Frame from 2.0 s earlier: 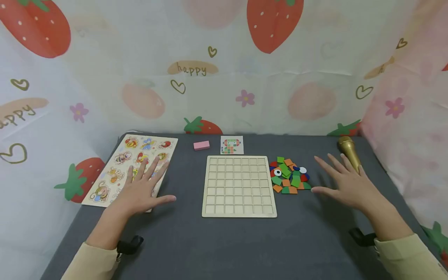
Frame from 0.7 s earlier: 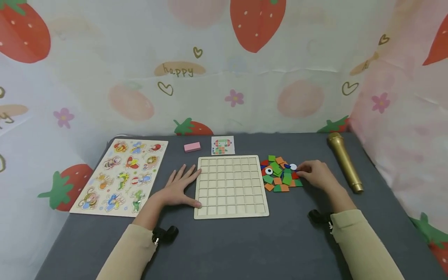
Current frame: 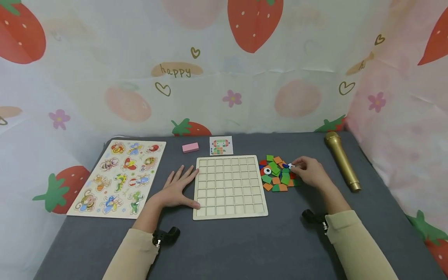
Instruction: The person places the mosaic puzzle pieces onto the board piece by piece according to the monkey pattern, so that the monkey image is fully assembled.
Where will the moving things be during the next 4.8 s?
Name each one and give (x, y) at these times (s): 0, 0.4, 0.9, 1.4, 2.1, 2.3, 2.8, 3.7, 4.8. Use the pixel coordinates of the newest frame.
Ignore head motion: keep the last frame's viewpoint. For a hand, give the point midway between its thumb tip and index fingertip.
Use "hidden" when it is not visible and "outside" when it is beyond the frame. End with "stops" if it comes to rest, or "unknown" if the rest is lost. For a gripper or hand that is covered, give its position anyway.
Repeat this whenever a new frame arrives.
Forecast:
blue semicircle tile: (291, 166) (276, 166) (257, 174) (252, 175) stops
orange square tile: (276, 180) (276, 180) (276, 180) (276, 180) (276, 180) (276, 180) (276, 180) (276, 180) (259, 167)
right hand: (284, 166) (268, 166) (253, 169) (247, 171) (251, 167) (255, 166) (265, 170) (269, 177) (254, 164)

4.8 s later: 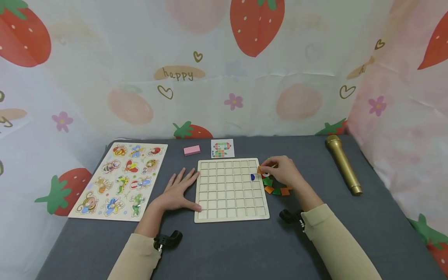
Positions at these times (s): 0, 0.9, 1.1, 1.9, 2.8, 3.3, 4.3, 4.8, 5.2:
orange square tile: (260, 170) (246, 176) stops
right hand: (256, 166) (242, 171) (242, 173) (246, 171) (266, 168) (279, 167) (285, 174) (289, 174) (287, 170)

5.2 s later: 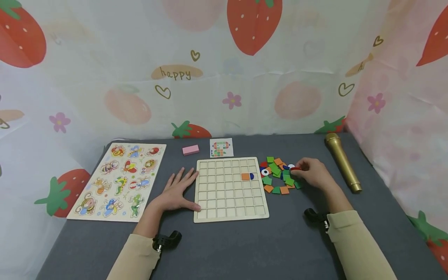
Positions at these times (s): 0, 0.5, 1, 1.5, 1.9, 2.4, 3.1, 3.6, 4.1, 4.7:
red quarter-circle tile: (295, 168) (285, 164) (269, 162) (256, 163) (246, 165) (243, 168) stops
right hand: (286, 169) (275, 164) (262, 161) (252, 160) (242, 162) (240, 165) (250, 161) (257, 162) (259, 161) (259, 157)

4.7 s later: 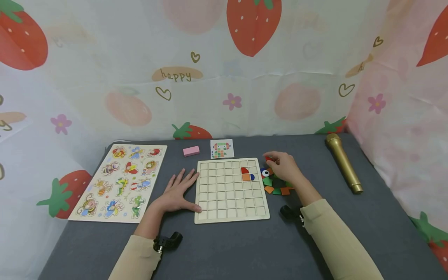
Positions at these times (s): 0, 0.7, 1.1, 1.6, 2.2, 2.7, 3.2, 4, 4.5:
red quarter-circle tile: (267, 159) (260, 172) (251, 180) (246, 185) stops
green square tile: (267, 181) (267, 181) (267, 181) (267, 181) (267, 181) (267, 181) (267, 180) (258, 176) (247, 177)
right hand: (259, 158) (255, 169) (247, 175) (243, 180) (244, 180) (259, 172) (262, 178) (254, 172) (244, 174)

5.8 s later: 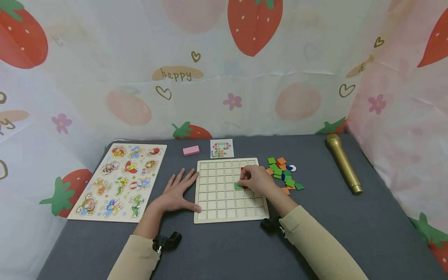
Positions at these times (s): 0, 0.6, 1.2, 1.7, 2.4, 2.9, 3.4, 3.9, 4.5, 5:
round white eye tile: (293, 168) (293, 168) (293, 168) (293, 168) (293, 166) (280, 166) (263, 168) (244, 170) (237, 178) (237, 178)
right hand: (236, 180) (246, 172) (269, 165) (285, 165) (286, 165) (272, 164) (256, 167) (240, 169) (233, 174) (239, 169)

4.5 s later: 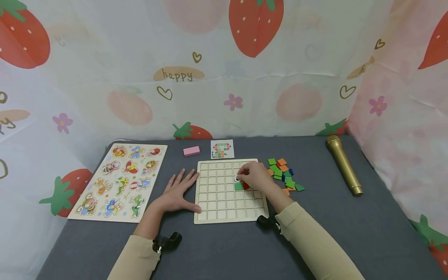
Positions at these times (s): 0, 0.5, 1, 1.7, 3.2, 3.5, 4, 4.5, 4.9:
light green square tile: (278, 172) (278, 172) (278, 172) (278, 172) (237, 171) stops
right hand: (233, 175) (239, 170) (261, 166) (270, 170) (233, 167) (233, 166) (252, 158) (264, 157) (265, 158)

